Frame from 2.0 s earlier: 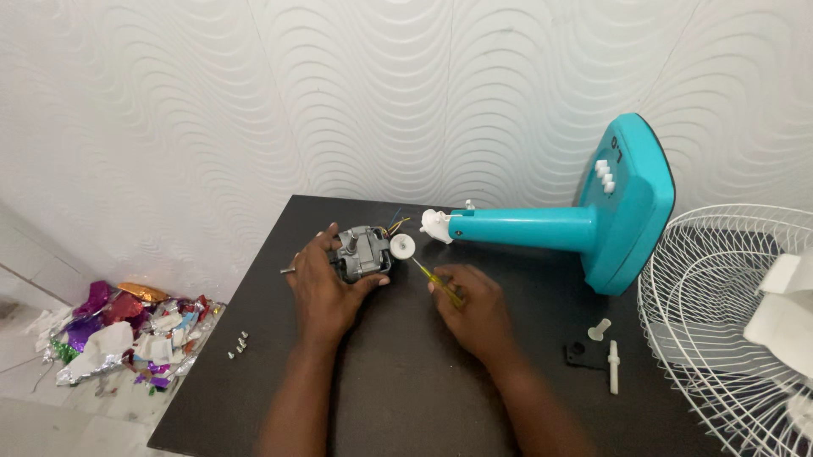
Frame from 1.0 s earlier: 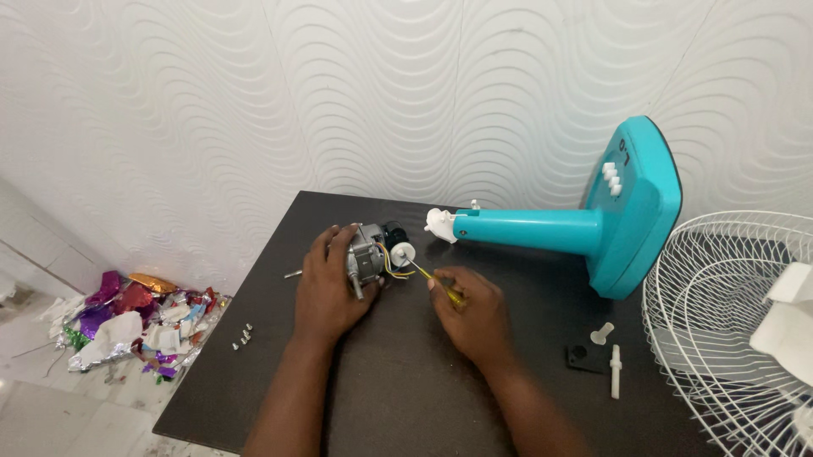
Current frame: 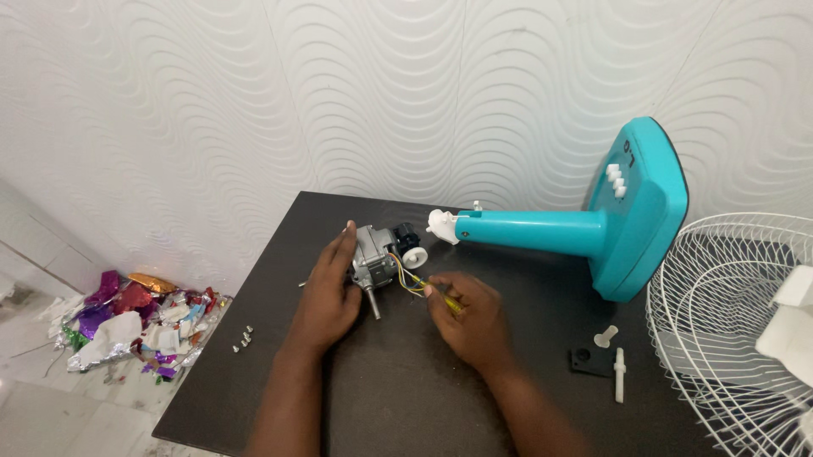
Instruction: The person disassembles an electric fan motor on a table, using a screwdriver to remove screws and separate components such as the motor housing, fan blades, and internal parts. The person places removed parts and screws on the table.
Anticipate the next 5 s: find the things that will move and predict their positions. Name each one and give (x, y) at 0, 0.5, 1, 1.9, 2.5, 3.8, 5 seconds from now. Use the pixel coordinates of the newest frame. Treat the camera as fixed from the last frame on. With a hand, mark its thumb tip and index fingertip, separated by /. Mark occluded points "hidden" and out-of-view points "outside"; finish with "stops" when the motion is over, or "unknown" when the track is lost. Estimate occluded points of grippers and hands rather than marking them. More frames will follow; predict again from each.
gray metal fan motor: (376, 256) (380, 254) (380, 251) (377, 252) (360, 247) (366, 250) (369, 251)
yellow screwdriver: (433, 289) (448, 278) (428, 277) (410, 292) (434, 272) (431, 279) (430, 278)
left hand: (349, 289)/(352, 220) (381, 276)/(360, 223) (381, 274)/(360, 225) (386, 284)/(355, 222) (365, 265)/(338, 223) (372, 268)/(340, 225) (373, 269)/(344, 225)
right hand: (427, 292)/(432, 280) (444, 277)/(452, 272) (424, 289)/(434, 272) (408, 304)/(412, 284) (433, 281)/(440, 264) (424, 280)/(437, 279) (427, 282)/(432, 273)

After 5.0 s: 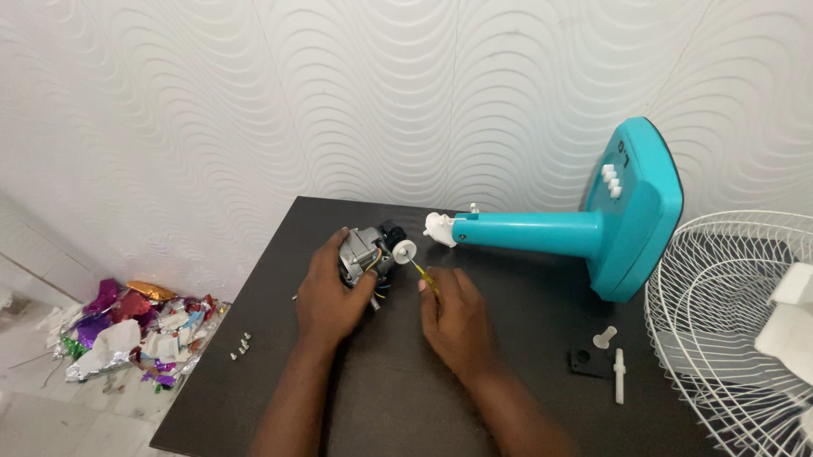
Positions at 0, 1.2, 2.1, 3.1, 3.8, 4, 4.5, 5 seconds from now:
right hand: (424, 285)/(429, 276) (428, 276)/(436, 299) (426, 287)/(431, 275) (433, 277)/(440, 259) stops

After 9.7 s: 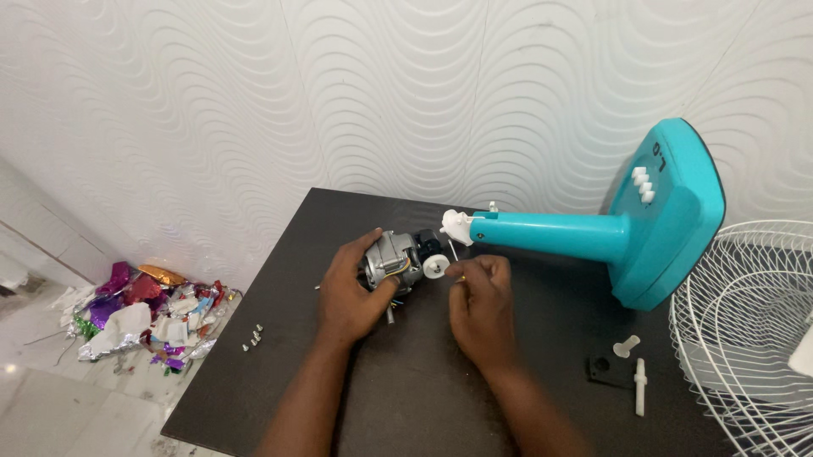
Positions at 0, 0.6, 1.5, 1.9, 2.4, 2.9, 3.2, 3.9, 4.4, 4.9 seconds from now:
yellow screwdriver: (459, 267) (476, 264) stops
right hand: (459, 282)/(451, 268) (439, 285)/(450, 273) (437, 287)/(452, 275) (435, 286)/(452, 278) (438, 284)/(453, 276) stops

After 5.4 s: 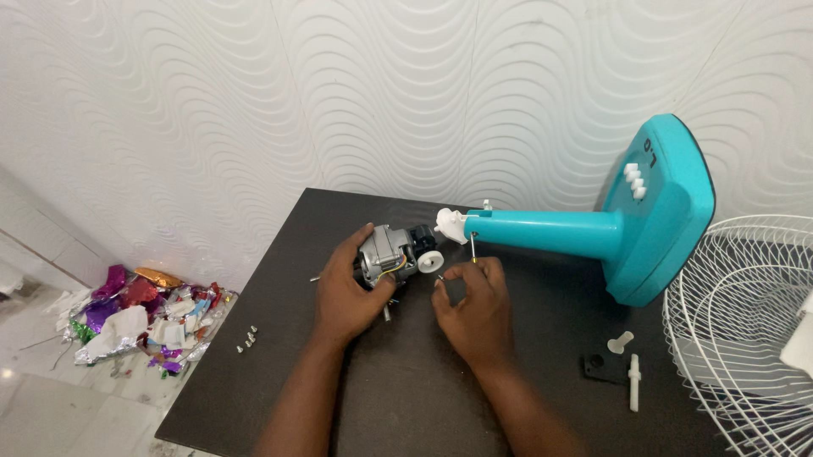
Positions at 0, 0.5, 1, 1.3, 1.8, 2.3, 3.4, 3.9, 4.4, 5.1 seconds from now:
yellow screwdriver: (474, 260) (474, 261) (474, 260) (473, 260) (474, 260) (476, 261) (457, 266) stops
small silver screw: (440, 278) (439, 277) (439, 277) (439, 278) (440, 278) (441, 280) (423, 283) (418, 284) (417, 283) (375, 262)
left hand: (388, 280)/(367, 225) (387, 283)/(367, 228) (383, 277)/(361, 224) (383, 279)/(360, 222) (381, 286)/(367, 225) (384, 292)/(369, 224) (396, 271)/(386, 249) (415, 291)/(417, 278) (414, 290)/(413, 280) (375, 264)/(369, 255)
right hand: (438, 286)/(450, 275) (438, 285)/(451, 272) (439, 286)/(451, 275) (438, 285)/(450, 275) (438, 286)/(450, 275) (439, 284)/(451, 272) (422, 292)/(430, 279) (425, 286)/(424, 279) stops

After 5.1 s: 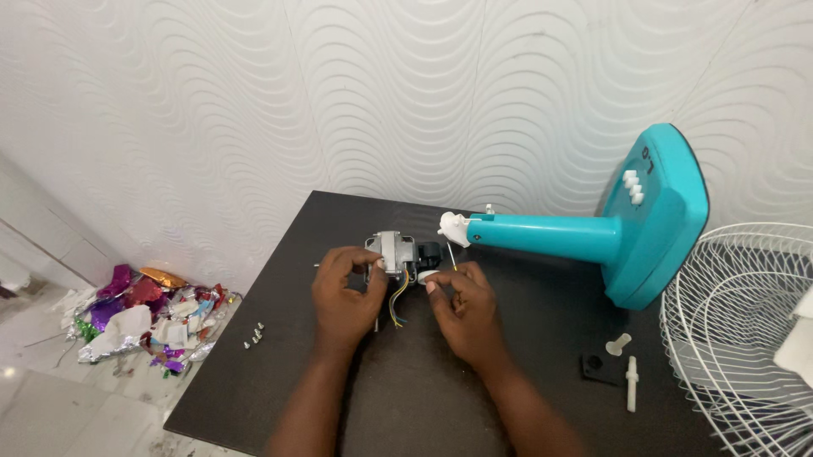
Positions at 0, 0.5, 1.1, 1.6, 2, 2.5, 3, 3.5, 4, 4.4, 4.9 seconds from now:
small silver screw: (381, 261) (349, 296) (347, 310) (350, 310) (347, 316) (313, 328) (303, 336) (301, 335) (283, 333) (268, 329) (266, 329)
left hand: (380, 264)/(375, 255) (349, 299)/(342, 293) (344, 315)/(338, 309) (347, 314)/(341, 306) (343, 321)/(335, 318) (311, 333)/(302, 329) (300, 346)/(292, 342) (322, 360)/(314, 333) (304, 357)/(293, 331) (289, 352)/(274, 335) (317, 339)/(301, 318)

